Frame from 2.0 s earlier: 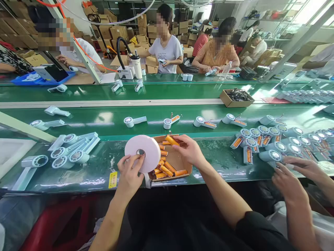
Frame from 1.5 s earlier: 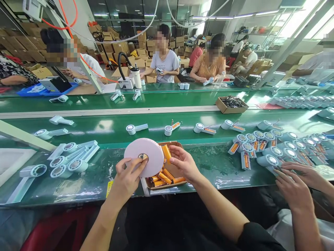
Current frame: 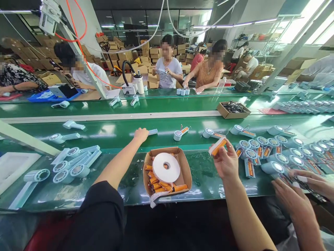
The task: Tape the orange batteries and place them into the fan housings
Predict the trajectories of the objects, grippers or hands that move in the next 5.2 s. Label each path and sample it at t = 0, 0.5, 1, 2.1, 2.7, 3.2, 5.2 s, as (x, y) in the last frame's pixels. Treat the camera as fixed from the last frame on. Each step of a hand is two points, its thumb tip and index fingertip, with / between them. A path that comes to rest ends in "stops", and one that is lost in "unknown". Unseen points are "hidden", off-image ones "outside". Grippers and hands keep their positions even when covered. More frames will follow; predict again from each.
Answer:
white foam tape roll: (166, 167) (166, 167) (166, 167) (126, 164) (137, 172) (138, 171) (144, 177)
orange battery: (218, 146) (165, 132) hidden (169, 141) stops
orange battery: hidden hidden hidden hidden (175, 158) (164, 165) (162, 201)
light blue fan housing: (148, 132) (156, 136) (157, 136) (164, 139) stops
left hand: (153, 137)/(151, 133) (157, 136)/(155, 134) (161, 134)/(158, 133) (135, 178)/(128, 169) (143, 188)/(137, 176) (145, 185)/(140, 174) (155, 181)/(149, 176)
right hand: (219, 147)/(220, 139) (163, 135)/(161, 131) (158, 143)/(159, 141) (158, 209)/(162, 210) (173, 160)/(170, 159) (166, 166)/(165, 165) (157, 209)/(153, 197)

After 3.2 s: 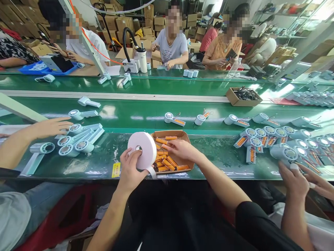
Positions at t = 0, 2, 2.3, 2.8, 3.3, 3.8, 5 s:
white foam tape roll: (141, 150) (148, 155) (147, 154) (153, 153) (163, 152) (176, 143) (170, 148)
orange battery: (167, 147) (165, 177) (167, 170) (179, 151) (189, 135) (212, 123) (220, 143)
light blue fan housing: (82, 114) (82, 114) (82, 114) (82, 114) (82, 114) (82, 114) (112, 114)
left hand: (148, 164)/(143, 153) (159, 160)/(153, 155) (157, 160)/(150, 152) (143, 165)/(157, 154) (168, 164)/(168, 151) (172, 156)/(179, 145) (125, 116)/(123, 115)
right hand: (168, 148)/(167, 147) (161, 184)/(156, 174) (166, 178)/(159, 172) (175, 157)/(171, 144) (189, 134)/(192, 127) (209, 123)/(215, 119) (222, 143)/(229, 143)

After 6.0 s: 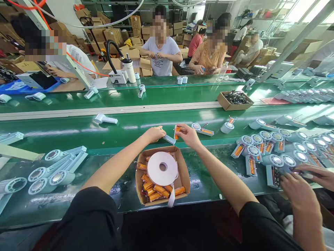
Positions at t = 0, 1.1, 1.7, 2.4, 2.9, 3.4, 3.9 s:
white foam tape roll: (162, 168) (162, 168) (164, 167) (120, 164) (131, 169) (144, 177) (151, 177)
orange battery: (177, 132) hidden (178, 130) (214, 130) stops
orange battery: hidden hidden hidden hidden (144, 172) hidden (151, 236)
light blue fan housing: (166, 137) (168, 135) (175, 131) (208, 131) stops
left hand: (158, 136)/(163, 138) (173, 130)/(171, 131) (160, 185)/(164, 167) (131, 181)/(121, 171) (138, 187)/(130, 179) (139, 194)/(146, 185) (157, 194)/(154, 182)
right hand: (175, 133)/(174, 127) (171, 140)/(170, 137) (179, 130)/(174, 129) (164, 223)/(168, 219) (153, 158)/(150, 158) (162, 171)/(160, 169) (174, 159)/(175, 150)

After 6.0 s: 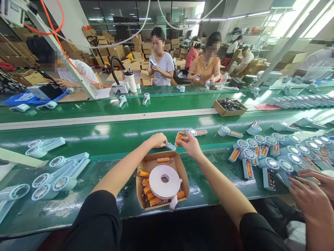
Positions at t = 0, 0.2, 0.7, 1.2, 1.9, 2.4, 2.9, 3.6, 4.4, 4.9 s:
white foam tape roll: (165, 181) (165, 181) (165, 181) (165, 180) (156, 190) (156, 204) (155, 221) (144, 203) (145, 190) (150, 190)
orange battery: (178, 139) (172, 140) (181, 144) (191, 147) stops
orange battery: hidden hidden hidden hidden (165, 163) (165, 163) (165, 163) (163, 160) (173, 162) (167, 172)
light blue fan housing: (168, 144) (168, 144) (169, 143) (185, 148) stops
left hand: (167, 145)/(165, 144) (168, 142)/(166, 140) (172, 139)/(170, 137) (166, 193)/(170, 176) (151, 217)/(155, 194) (146, 237)/(155, 207) outside/(152, 226) (133, 239)/(142, 212) (146, 220)/(144, 196) (152, 215)/(152, 194)
right hand: (175, 141)/(177, 136) (172, 142)/(170, 138) (169, 149)/(169, 145) (183, 144)/(180, 141) (172, 187)/(171, 181) (186, 213)/(175, 183) (186, 194)/(181, 181) (165, 160)/(162, 159) (174, 168)/(174, 158) (169, 178)/(166, 167)

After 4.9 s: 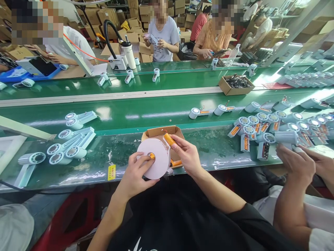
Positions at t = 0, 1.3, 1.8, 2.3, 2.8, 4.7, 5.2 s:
white foam tape roll: (153, 158) (155, 146) (162, 149) (157, 148) stops
orange battery: (169, 140) (186, 125) (181, 130) (209, 125) (231, 132) hidden hidden
light blue fan housing: (80, 116) (80, 116) (80, 116) (80, 116) hidden (162, 116) (165, 117)
left hand: (155, 176)/(155, 161) (164, 161)/(159, 152) (169, 168)/(169, 156) (132, 128)/(133, 125) unknown
right hand: (171, 144)/(168, 137) (181, 130)/(189, 123) (180, 131)/(189, 122) (205, 127)/(212, 120) (225, 133)/(233, 127) unknown

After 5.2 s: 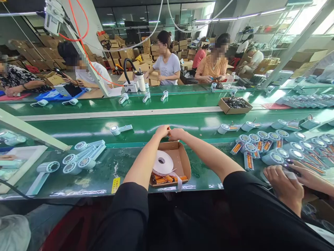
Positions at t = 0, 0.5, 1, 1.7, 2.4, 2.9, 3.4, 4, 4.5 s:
white foam tape roll: (162, 162) (161, 161) (142, 156) (114, 158) (135, 164) (139, 163) (155, 171) (165, 159) (165, 159)
orange battery: hidden hidden hidden hidden (156, 147) (159, 158) (205, 127) (202, 147) (179, 129)
light blue fan housing: (169, 132) (183, 124) (187, 128) stops
light blue fan housing: (121, 129) (121, 129) (121, 129) (121, 129) (121, 129) (121, 129) (121, 129) (142, 128) (165, 132)
left hand: (172, 132)/(170, 130) (161, 177)/(163, 167) (149, 169)/(142, 158) (129, 168)/(119, 161) (137, 178)/(136, 167) (135, 180)/(145, 165) (159, 183)/(159, 168) (146, 131)/(145, 129) (167, 136)/(166, 135)
right hand: (168, 140)/(169, 137) (185, 131)/(184, 128) (163, 175)/(162, 180) (151, 207)/(157, 209) (154, 151)/(152, 148) (157, 161)/(158, 156) (196, 129)/(201, 128) (199, 149)/(202, 139) (177, 129)/(177, 124)

